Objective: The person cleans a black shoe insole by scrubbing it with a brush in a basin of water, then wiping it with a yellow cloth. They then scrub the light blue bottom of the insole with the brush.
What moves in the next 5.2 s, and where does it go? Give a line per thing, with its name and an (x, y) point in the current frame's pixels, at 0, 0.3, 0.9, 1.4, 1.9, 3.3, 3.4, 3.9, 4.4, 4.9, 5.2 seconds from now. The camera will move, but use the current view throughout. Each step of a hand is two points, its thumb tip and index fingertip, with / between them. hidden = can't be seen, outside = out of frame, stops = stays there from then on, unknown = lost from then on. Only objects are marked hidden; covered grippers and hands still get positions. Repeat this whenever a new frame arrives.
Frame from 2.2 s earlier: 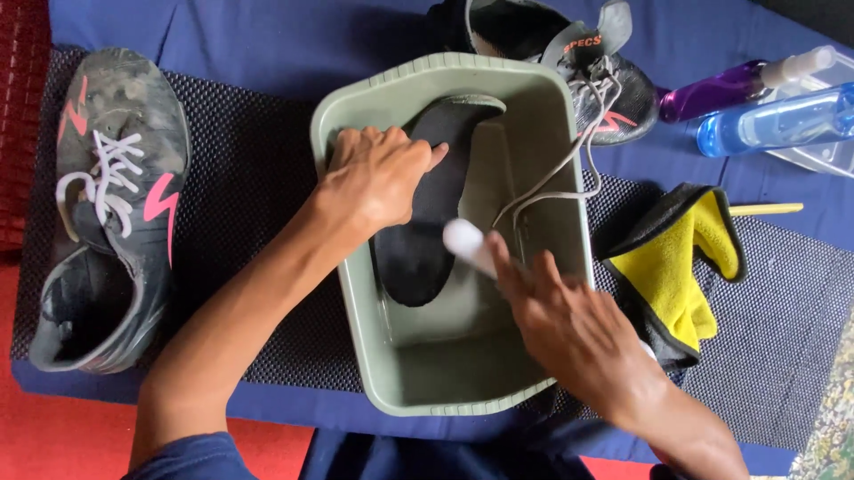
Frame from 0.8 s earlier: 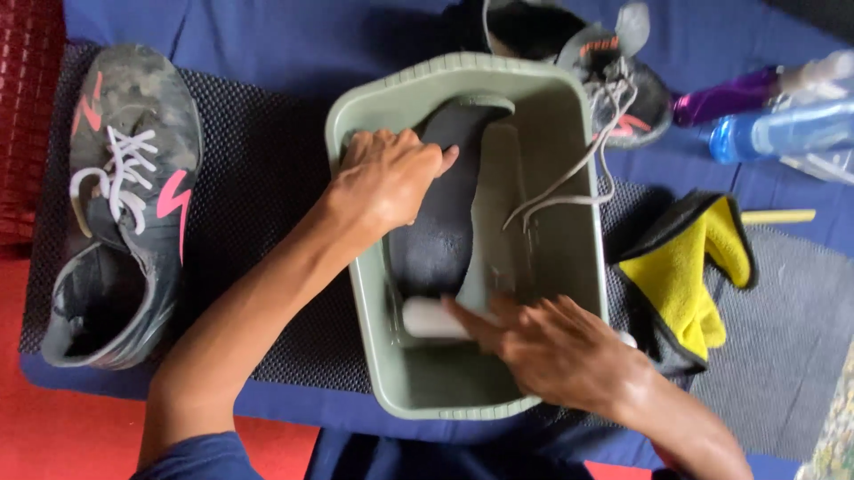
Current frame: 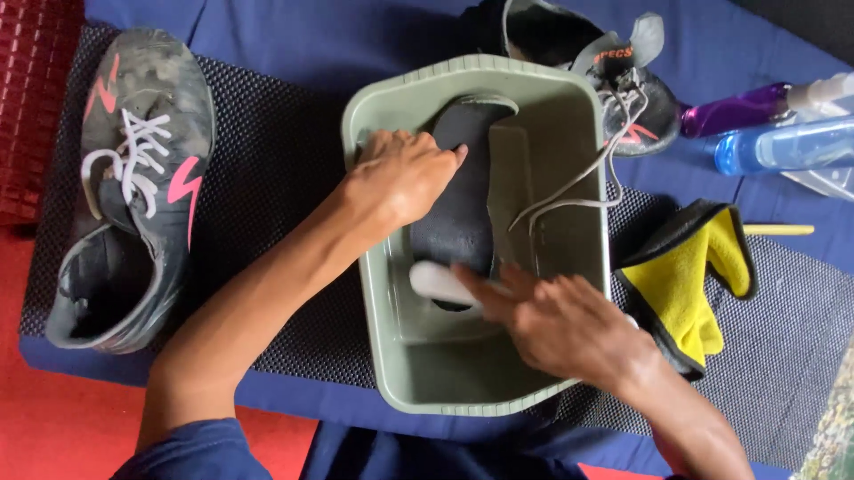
white scrub brush: (518, 301) (526, 327) (510, 307) (511, 314) (507, 297) outside outside outside outside (573, 334) (512, 303)
left hand: (458, 159)/(437, 173) (454, 164)/(440, 168) (436, 158)/(462, 139) (422, 187)/(454, 132) (423, 172)/(462, 134) (414, 188)/(474, 134) (411, 192)/(472, 133) (412, 201)/(469, 134) (443, 208)/(468, 133) (418, 194)/(465, 135) (427, 159)/(459, 133)
right hand: (525, 312)/(457, 265) (531, 330)/(462, 284) (519, 308)/(448, 263) (528, 313)/(454, 273) (497, 307)/(445, 263) outside outside outside outside (565, 347)/(528, 289) (519, 299)/(461, 255)

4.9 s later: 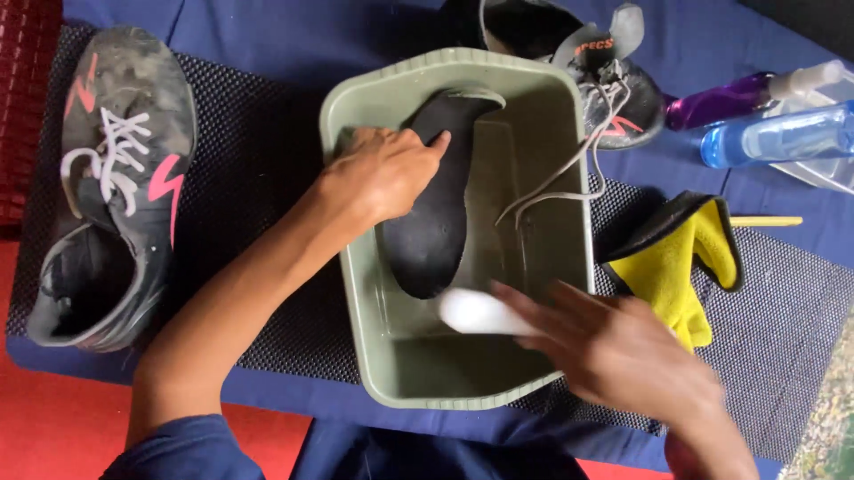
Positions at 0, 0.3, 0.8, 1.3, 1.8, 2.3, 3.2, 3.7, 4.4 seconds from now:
white scrub brush: (554, 327) (495, 297) (498, 277) (484, 263) (494, 293) (508, 281) (527, 285) (523, 266) (534, 286)
left hand: (402, 190)/(448, 131) (410, 155)/(442, 128) (397, 160)/(448, 131) (410, 155)/(444, 130) (401, 155)/(443, 130) (412, 156)/(444, 131) (394, 188)/(443, 133) (411, 207)/(442, 130) (390, 170)/(444, 130)
right hand: (548, 340)/(508, 282) (502, 293)/(444, 250) (507, 289)/(443, 241) (485, 267)/(430, 225) (498, 293)/(431, 256) (508, 290)/(448, 247) (503, 290)/(472, 238) (516, 271)/(475, 219) (502, 293)/(483, 236)

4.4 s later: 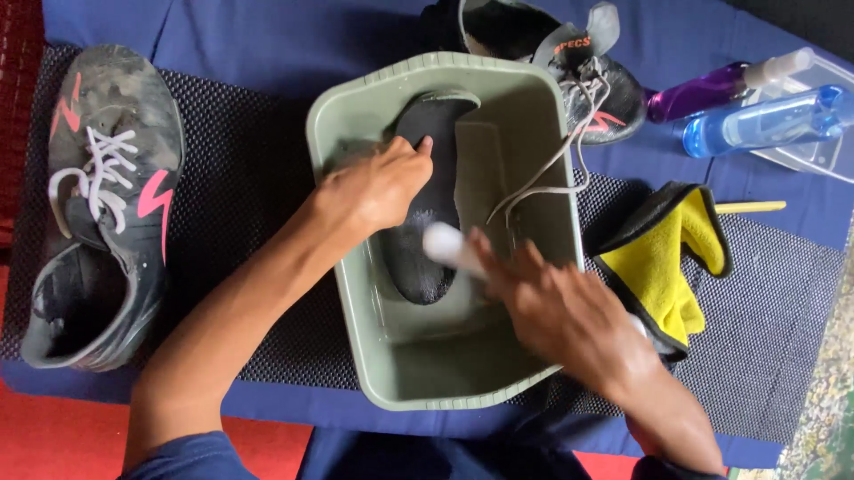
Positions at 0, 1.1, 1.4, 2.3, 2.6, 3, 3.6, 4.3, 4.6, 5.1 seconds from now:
white scrub brush: (527, 284) (534, 298) (528, 306) (534, 296) (543, 326) (552, 314) (566, 354) (528, 327) (515, 312) (501, 289)
right hand: (497, 292)/(475, 237) (505, 311)/(479, 259) (494, 312)/(467, 258) (501, 301)/(479, 243) (507, 322)/(492, 264) (516, 309)/(498, 249) (548, 350)/(493, 299) (501, 326)/(460, 280) (488, 315)/(442, 272) (478, 308)/(437, 264)

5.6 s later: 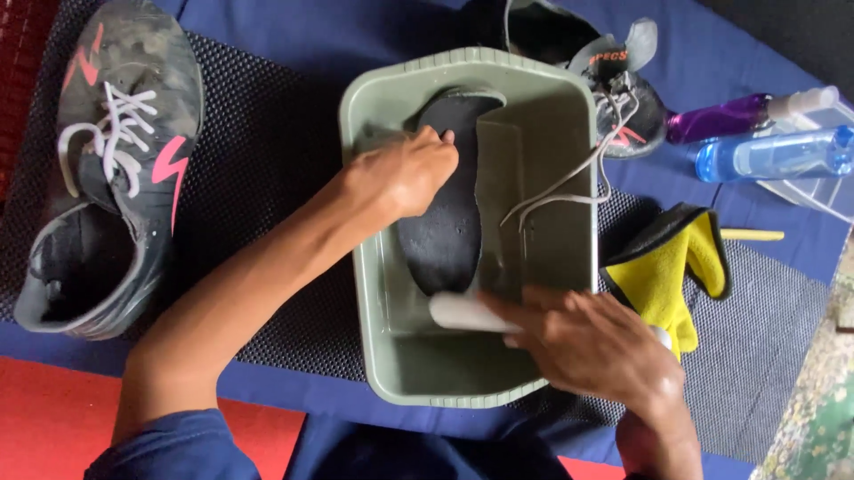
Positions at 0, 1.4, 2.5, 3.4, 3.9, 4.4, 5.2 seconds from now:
white scrub brush: (547, 324) (533, 299) (548, 277) (554, 312) (547, 321) (546, 309) (687, 291)
black insole: (447, 195) (451, 197) (446, 193) (448, 192) (444, 194) (446, 189) (466, 202)
left hand: (406, 170)/(446, 134) (441, 143)/(427, 145) (405, 167)/(452, 130) (402, 165)/(452, 126) (407, 161)/(447, 129) (436, 148)/(424, 144) (444, 185)/(449, 147)
right hand: (509, 333)/(476, 284) (492, 293)/(465, 238) (508, 273)/(497, 221) (539, 310)/(512, 253) (534, 327)/(478, 275) (541, 318)/(477, 277) (666, 266)/(664, 221)

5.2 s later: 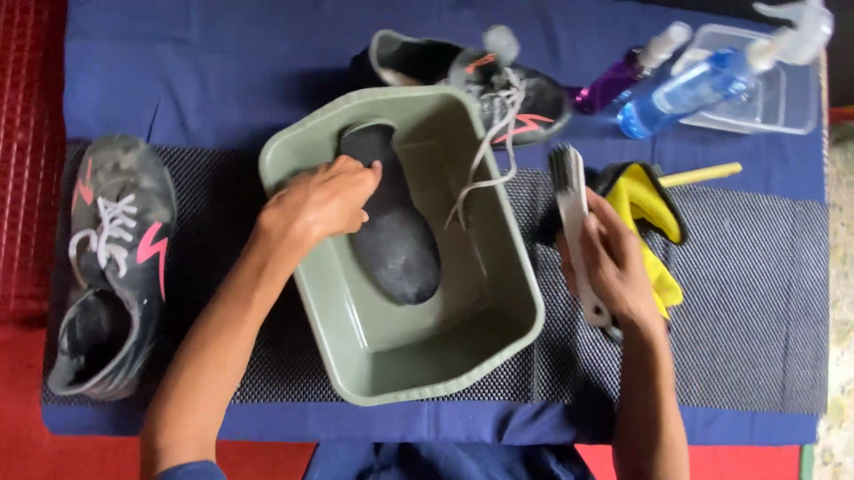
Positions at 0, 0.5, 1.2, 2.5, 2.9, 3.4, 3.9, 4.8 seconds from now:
white scrub brush: (579, 237) (604, 199) (627, 195) stops
black insole: (391, 216) (390, 216) (390, 216) (390, 216) (390, 216) (390, 216) (412, 88) (689, 26)
green plastic basin: (403, 244) (403, 244) (401, 247) (442, 321) (456, 229) (447, 57) (437, 89) (437, 89)
black sneaker with pink logo and loose laces: (470, 84) (470, 84) (470, 84) (466, 88) (454, 1) (448, 268) (462, 247) (446, 125)
left hand: (364, 207)/(366, 176) (347, 164)/(359, 135) (313, 143)/(307, 115) (406, 112)/(398, 70) (361, 25)/(316, 21) (356, 266)/(332, 271) (392, 259)/(371, 260) (340, 119)/(320, 137)
right hand: (578, 223)/(569, 185) (575, 201)/(622, 148) (465, 304)/(465, 301) (573, 319)/(589, 249) (576, 213)/(587, 143) (565, 42)/outside (506, 69)/(502, 31) (739, 87)/(757, 100)

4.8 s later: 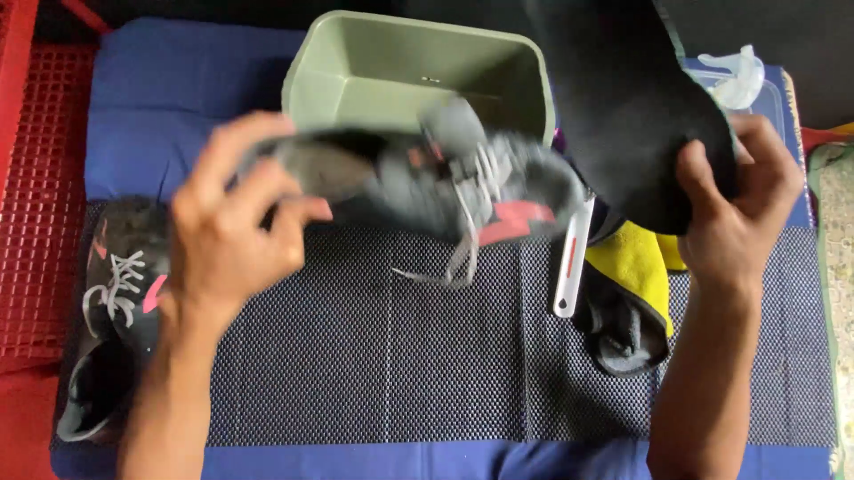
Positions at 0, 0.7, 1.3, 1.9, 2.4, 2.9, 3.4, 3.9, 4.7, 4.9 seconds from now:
white scrub brush: (574, 247) (574, 247) (571, 240) (545, 354) (517, 354) (536, 349) (519, 329) (507, 328) (518, 345) (550, 341)
black insole: (621, 93) (420, 340) (426, 332) (414, 332) stops
black sneaker with pink logo and loose laces: (414, 184) (417, 116) (406, 131) stops
left hand: (317, 184)/(298, 201) (356, 126)/(342, 102) (423, 327)/(427, 315) (434, 352)/(440, 344) (445, 371)/(450, 350) (449, 373)/(452, 350) (451, 381)/(453, 352) (449, 381)/(453, 352) (448, 377)/(451, 348) (449, 373)/(453, 346)
right hand: (682, 139)/(700, 150) (475, 332)/(469, 316) (566, 237)/(605, 206) (538, 374)/(551, 317) (520, 387)/(487, 336) (548, 372)/(526, 348) (527, 353)/(497, 319) (503, 360)/(472, 314) (522, 369)/(502, 350) (534, 363)/(519, 336)

